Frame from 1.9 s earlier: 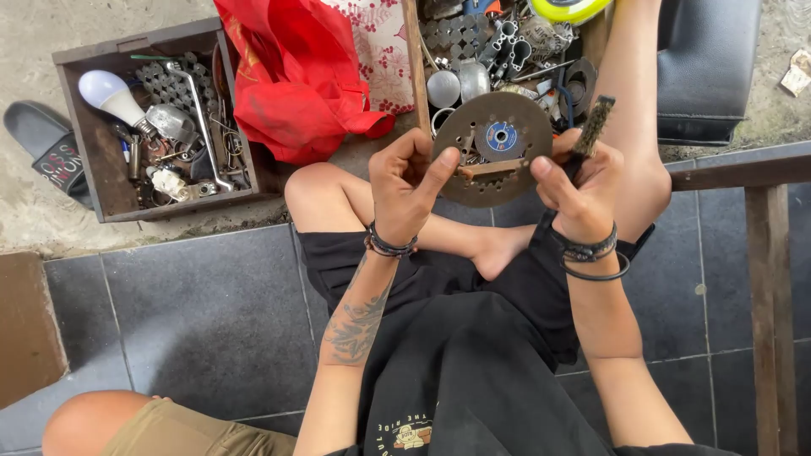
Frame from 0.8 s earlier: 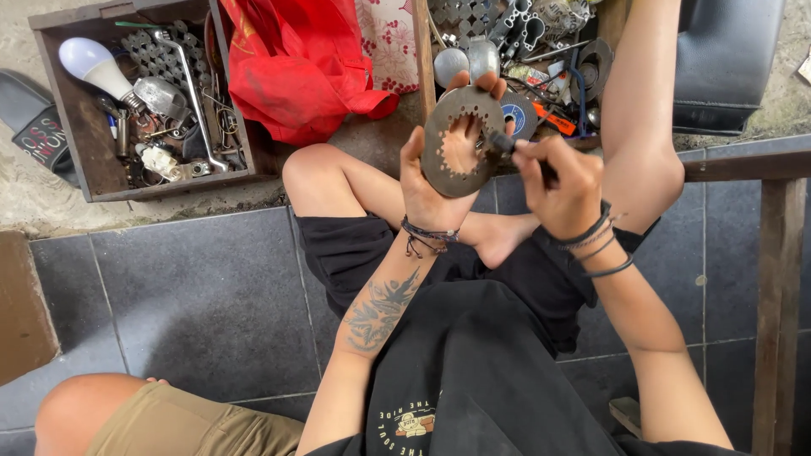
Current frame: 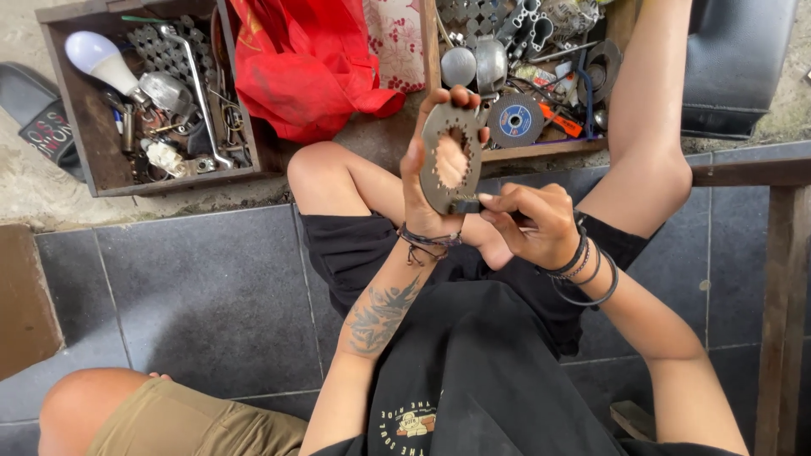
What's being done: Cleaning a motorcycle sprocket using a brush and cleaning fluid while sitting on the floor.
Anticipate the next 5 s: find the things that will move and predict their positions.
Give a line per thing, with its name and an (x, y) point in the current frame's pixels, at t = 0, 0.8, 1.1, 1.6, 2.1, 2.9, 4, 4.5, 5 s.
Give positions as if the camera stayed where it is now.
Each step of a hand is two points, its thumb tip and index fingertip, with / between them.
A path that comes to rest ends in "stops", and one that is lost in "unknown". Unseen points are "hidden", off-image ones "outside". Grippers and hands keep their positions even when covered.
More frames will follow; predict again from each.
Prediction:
toothed metal ring disc: (451, 157) (455, 158) (443, 166) (479, 158) (482, 163) (461, 144) (458, 152) (458, 153) (460, 162)
black-handled wire brush: (492, 206) (486, 206) (532, 164) (525, 173) (527, 174) (504, 145) (477, 144) (472, 130) (476, 145)
left hand: (408, 139)/(443, 90) (411, 128)/(456, 98) (399, 127)/(439, 102) (265, 177)/(251, 174) (286, 198)/(281, 180) (437, 158)/(431, 145) (460, 156)/(448, 122) (455, 153)/(448, 121) (454, 152)/(446, 125)
right hand: (483, 207)/(488, 209) (479, 201)/(478, 202) (518, 159)/(519, 127) (509, 162)/(526, 138) (512, 162)/(531, 136) (480, 156)/(505, 136) (471, 125)/(467, 104) (470, 113)/(471, 90) (479, 143)/(471, 118)

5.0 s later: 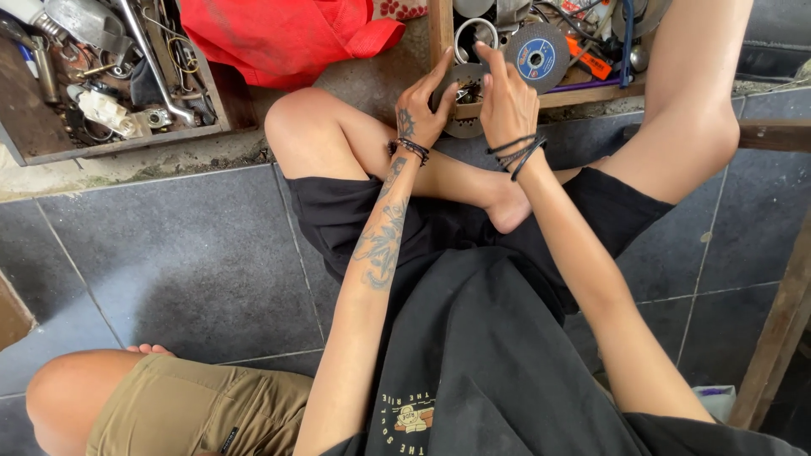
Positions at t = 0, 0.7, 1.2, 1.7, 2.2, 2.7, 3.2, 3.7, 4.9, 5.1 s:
black-handled wire brush: (488, 79) (478, 65) (475, 69) (490, 90) (485, 63) (486, 89) (483, 79) (477, 64) (480, 96) (489, 80)
right hand: (491, 75)/(483, 42) (483, 61)/(476, 31) (476, 70)/(468, 40) (493, 90)/(490, 60) (489, 62)/(481, 36) (487, 91)/(479, 64) (486, 78)/(477, 48) (481, 70)/(475, 37) (483, 99)/(476, 71) (494, 78)/(483, 54)

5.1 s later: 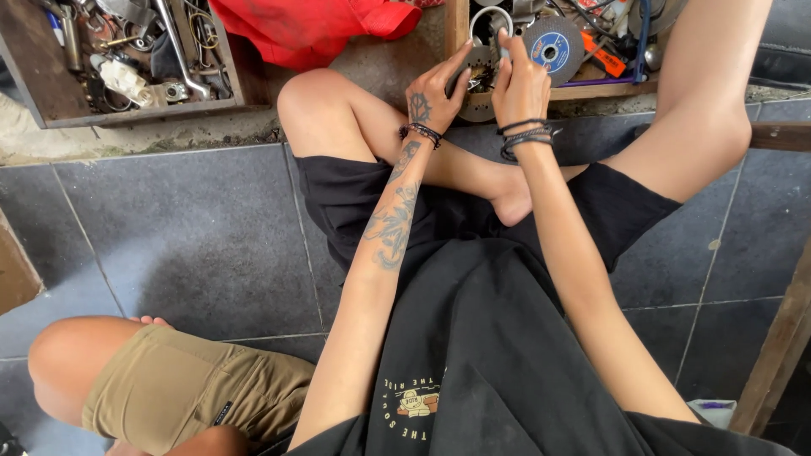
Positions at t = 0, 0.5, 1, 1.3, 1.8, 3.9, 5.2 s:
black-handled wire brush: (506, 63) (510, 100) (488, 129) (504, 110) (521, 98) (533, 57) (537, 68)
left hand: (467, 71)/(471, 43) (467, 71)/(470, 43) (460, 67)/(466, 36) (462, 68)/(465, 40) (461, 71)/(467, 43) (507, 52)/(460, 0) (516, 53)/outside
right hand: (511, 61)/(501, 36) (515, 105)/(505, 79) (492, 128)/(478, 106) (513, 114)/(501, 96) (526, 98)/(513, 81) (493, 74)/(527, 66) (477, 116)/(504, 105)

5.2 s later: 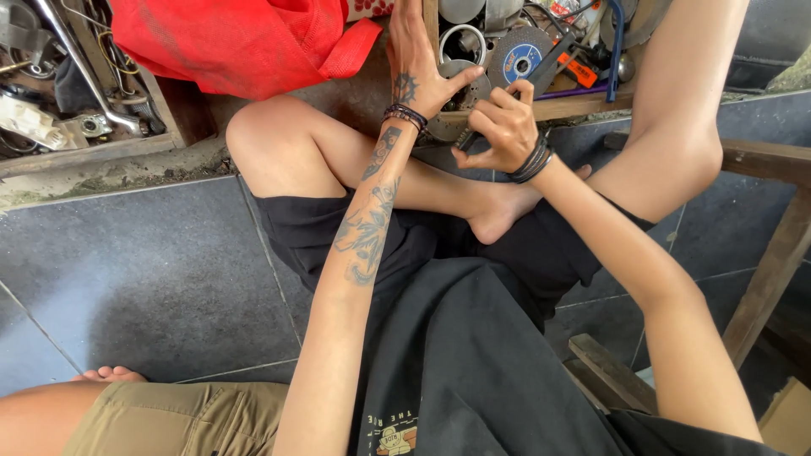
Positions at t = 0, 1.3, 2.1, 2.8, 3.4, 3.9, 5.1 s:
toothed metal ring disc: (459, 99) (454, 96) (458, 93) (462, 96) (441, 50) (447, 76) (435, 74)
black-handled wire brush: (513, 94) (516, 102) (507, 87) (496, 110) (512, 155) (469, 126) (448, 75)
left hand: (489, 68)/outside (457, 60)/(447, 40) (462, 63)/(449, 52) (473, 62)/(465, 46) (415, 52)/(401, 31) (429, 84)/(417, 99) (436, 88)/(421, 104)
right hand: (453, 141)/(480, 132) (460, 97)/(494, 96) (477, 88)/(493, 83) (491, 117)/(503, 97) (507, 156)/(512, 137) (462, 127)/(457, 111) (451, 71)/(445, 55)

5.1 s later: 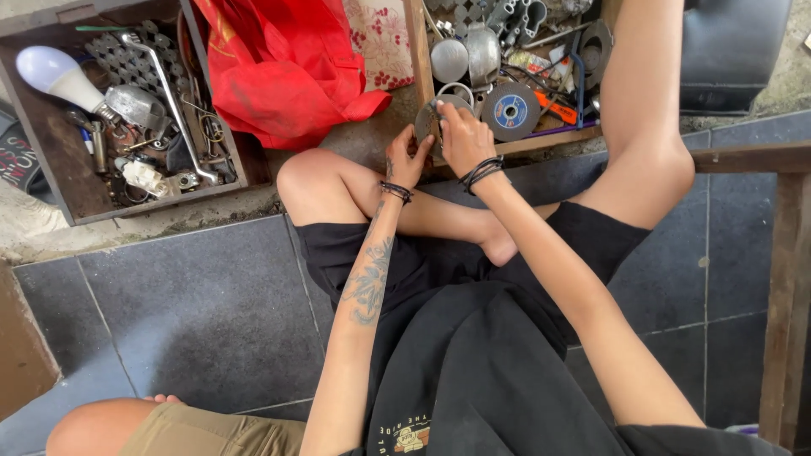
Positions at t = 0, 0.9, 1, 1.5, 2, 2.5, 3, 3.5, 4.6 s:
toothed metal ring disc: (433, 124) (508, 111) (540, 127) (558, 196) (576, 190) (560, 233) (549, 197) (469, 136) (441, 133)
black-handled wire brush: (444, 124) (534, 117) (527, 96) (667, 210) (668, 217) (635, 299) (644, 268) (560, 138) (461, 123)
left hand: (434, 134)/(425, 148) (482, 154)/(457, 159) (505, 179)/(472, 186) (530, 259)/(502, 259) (503, 213)/(489, 174) (478, 263)/(525, 158) (479, 219)/(506, 168) (445, 140)/(444, 117) (429, 116)/(419, 137)
right hand: (445, 121)/(440, 110) (524, 112)/(531, 88) (521, 102)/(516, 112) (616, 231)/(664, 122) (641, 203)/(660, 152) (588, 290)/(582, 288) (570, 248)/(618, 238) (519, 137)/(526, 101) (459, 125)/(457, 106)

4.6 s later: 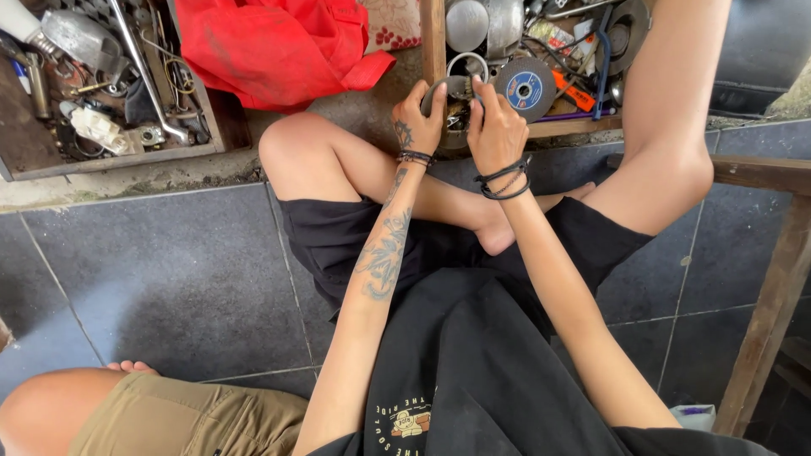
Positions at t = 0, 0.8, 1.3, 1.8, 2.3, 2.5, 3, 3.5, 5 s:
toothed metal ring disc: (454, 108) (458, 106) (460, 105) (458, 105) (459, 108) (459, 108) (458, 109) (461, 111) (473, 104)
black-handled wire brush: (479, 99) (492, 89) (488, 85) (483, 87) (484, 116) (482, 109) (483, 96) (511, 120) (421, 81)
left hand: (444, 87)/(428, 108) (443, 80)/(433, 98) (445, 80)/(433, 98) (444, 79)/(433, 97) (444, 80)/(430, 102) (444, 81)/(430, 102) (446, 84)/(432, 105) (441, 87)/(426, 90) (411, 108)/(431, 97)
right hand: (477, 101)/(477, 78) (492, 88)/(490, 69) (489, 81)/(487, 62) (486, 92)/(482, 74) (483, 112)/(483, 91) (481, 109)/(480, 89) (481, 101)/(480, 82) (504, 124)/(509, 101) unknown

